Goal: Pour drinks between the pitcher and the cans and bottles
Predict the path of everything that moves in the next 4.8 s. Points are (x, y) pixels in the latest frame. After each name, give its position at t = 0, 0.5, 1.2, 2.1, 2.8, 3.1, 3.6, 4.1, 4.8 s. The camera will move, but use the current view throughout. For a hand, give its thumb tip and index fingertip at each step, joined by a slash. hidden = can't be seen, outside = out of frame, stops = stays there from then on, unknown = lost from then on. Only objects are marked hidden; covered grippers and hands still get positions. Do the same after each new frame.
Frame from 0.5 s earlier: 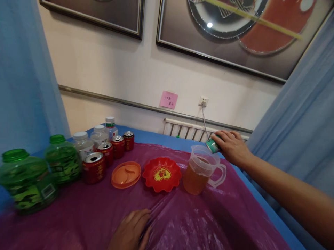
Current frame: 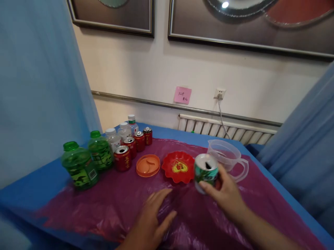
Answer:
green and white drink can: (206, 173) (147, 188) (115, 170) (118, 170) stops
round orange pitcher lid: (148, 165) (148, 165) (148, 165) (148, 165) (153, 164) (173, 171) (210, 195) (210, 194) (233, 189)
left hand: (170, 213)/(171, 191) (154, 192)/(147, 173) (123, 169)/(110, 157) (153, 175)/(154, 171) (152, 176)/(153, 175) (167, 188)/(170, 188) (195, 214)/(203, 216) (198, 211)/(203, 214) (227, 202)/(221, 199)
right hand: (200, 181)/(204, 162) (173, 220)/(176, 194) (181, 220)/(176, 214) (180, 219)/(176, 214) (180, 222)/(175, 215) (187, 207)/(184, 199) (233, 193)/(205, 187) (233, 192)/(205, 183) (225, 211)/(240, 180)

